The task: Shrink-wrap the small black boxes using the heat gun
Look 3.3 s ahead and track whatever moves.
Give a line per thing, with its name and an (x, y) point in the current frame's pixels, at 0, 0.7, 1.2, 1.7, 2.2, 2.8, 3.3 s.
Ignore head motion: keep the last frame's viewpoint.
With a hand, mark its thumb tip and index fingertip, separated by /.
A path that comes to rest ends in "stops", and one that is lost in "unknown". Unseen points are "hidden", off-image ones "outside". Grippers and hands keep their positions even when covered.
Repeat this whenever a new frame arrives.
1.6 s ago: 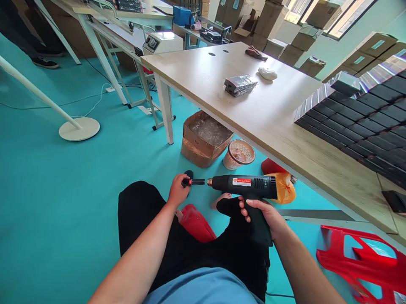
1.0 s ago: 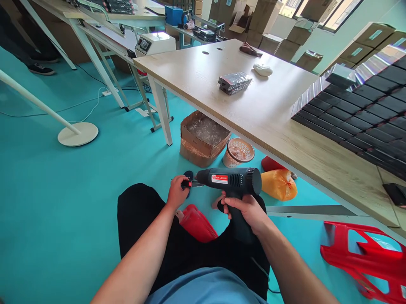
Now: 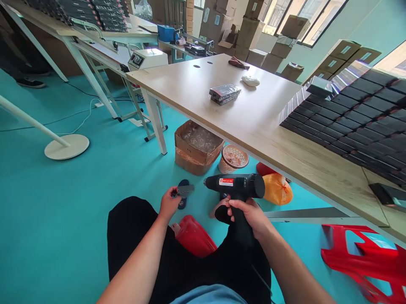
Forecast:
black heat gun: (239, 186) (221, 215) (221, 207) (212, 203) (236, 204) (228, 191) (221, 179)
small black box in shrink film: (183, 192) (175, 199) (178, 205) (179, 204) (172, 202) (177, 201) (178, 206)
left hand: (180, 196)/(180, 189) (168, 191)/(174, 188) (173, 184)/(180, 193) (172, 183)/(180, 191) (166, 184)/(184, 184) (172, 186)/(187, 188) (175, 188)/(188, 191)
right hand: (226, 203)/(225, 203) (223, 241)/(226, 243) (218, 230)/(220, 233) (215, 232)/(216, 233) (235, 220)/(230, 219) unknown

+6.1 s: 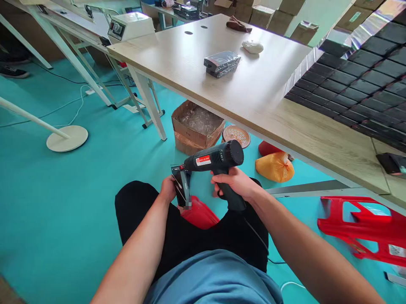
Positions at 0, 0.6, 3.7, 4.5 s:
black heat gun: (216, 159) (232, 181) hidden (253, 165)
small black box in shrink film: (222, 60) (222, 60) (184, 159) (204, 178)
left hand: (178, 180)/(179, 175) (170, 166)/(191, 172) (185, 158)/(178, 155) (199, 183)/(199, 179)
right hand: (211, 179)/(213, 177) (228, 200)/(226, 198) unknown

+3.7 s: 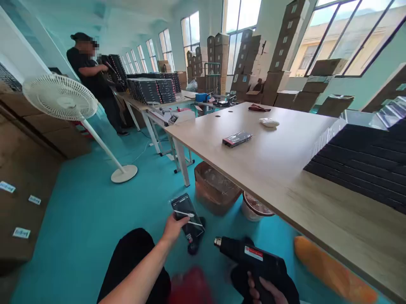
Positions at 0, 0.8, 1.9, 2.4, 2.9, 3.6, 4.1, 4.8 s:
black heat gun: hidden (249, 255) (248, 257) (251, 294) (244, 278) (221, 287) (216, 231) (228, 288)
small black box in shrink film: (188, 217) (208, 246) (202, 248) (185, 237) (184, 238) (190, 245) (190, 255) (186, 241)
left hand: (191, 216)/(185, 210) (202, 251)/(204, 245) (201, 255)/(204, 244) (183, 227)/(188, 232) (177, 223)/(194, 225) (197, 232)/(194, 233) (190, 228)/(200, 242) (182, 224)/(194, 228)

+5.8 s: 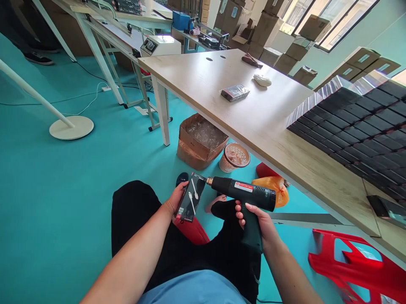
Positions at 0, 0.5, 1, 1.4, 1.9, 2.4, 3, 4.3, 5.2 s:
black heat gun: (247, 193) (230, 188) (214, 211) (249, 185) (239, 184) (236, 185) (231, 188) (240, 170) (223, 213)
small black box in shrink film: (192, 197) (189, 191) (189, 185) (191, 191) (192, 195) (193, 192) (193, 192) (192, 193) (188, 190)
left hand: (189, 182)/(200, 192) (186, 179)/(194, 185) (181, 176)/(193, 178) (185, 179)/(196, 181) (189, 181)/(196, 185) (188, 180)/(196, 185) (188, 181)/(196, 185) (188, 180)/(198, 185) (183, 176)/(196, 178)
right hand: (244, 204)/(237, 202) (223, 209)/(223, 213) (216, 236)/(220, 238) (247, 196)/(240, 195) (235, 199)/(228, 197) (226, 206)/(225, 206) (228, 215)/(229, 218) (230, 193)/(232, 192) (227, 233)/(228, 234)

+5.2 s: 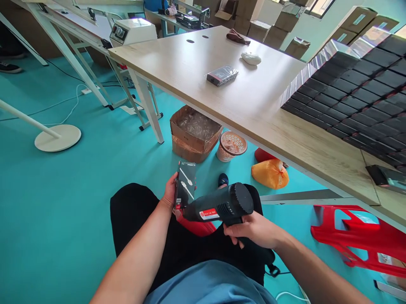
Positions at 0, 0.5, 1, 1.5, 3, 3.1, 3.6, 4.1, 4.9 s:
black heat gun: (221, 205) (233, 190) (220, 190) (225, 192) (217, 191) (222, 185) (244, 183) (245, 188) (232, 159)
small black box in shrink film: (185, 186) (180, 181) (173, 179) (177, 182) (175, 178) (176, 178) (174, 178) (177, 178) (187, 189)
left hand: (179, 172)/(192, 172) (171, 171)/(181, 172) (170, 175)/(175, 175) (167, 176)/(174, 175) (167, 176)/(172, 177) (166, 176)/(171, 176) (168, 175)/(175, 168) (172, 178)/(176, 173) (184, 188)/(184, 184)
right hand: (226, 225)/(228, 225) (223, 214)/(221, 212) (219, 211)/(219, 211) (215, 213)/(216, 214) (216, 209)/(216, 213) (215, 205)/(214, 207) (242, 201)/(233, 198) (244, 206)/(235, 203) (227, 177)/(227, 180)

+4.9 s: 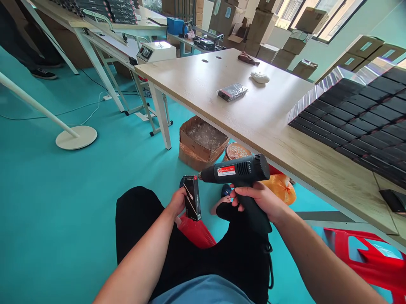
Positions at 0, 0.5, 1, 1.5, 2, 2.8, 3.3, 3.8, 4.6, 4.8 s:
black heat gun: (239, 171) (227, 179) (229, 180) (251, 202) (251, 196) (235, 186) (229, 183) (246, 179) (223, 198) (237, 179)
small black box in shrink film: (192, 198) (190, 196) (190, 193) (183, 191) (191, 196) (193, 195) (190, 198) (194, 196) (191, 194) (194, 195)
left hand: (188, 196)/(189, 192) (187, 193)/(187, 190) (187, 191)/(188, 187) (175, 175)/(186, 177) (188, 184)/(201, 187) (188, 183)/(198, 187) (189, 184)/(198, 187) (190, 184)/(199, 190) (188, 183)/(196, 186) (188, 183)/(199, 186)
right hand: (234, 189)/(233, 191) (226, 205)/(228, 204) (227, 210)/(226, 208) (250, 220)/(241, 217) (249, 207)/(241, 204) (225, 209)/(225, 209) (228, 200)/(222, 197) (232, 192)/(230, 193) (221, 219)/(221, 219) (225, 200)/(225, 198)

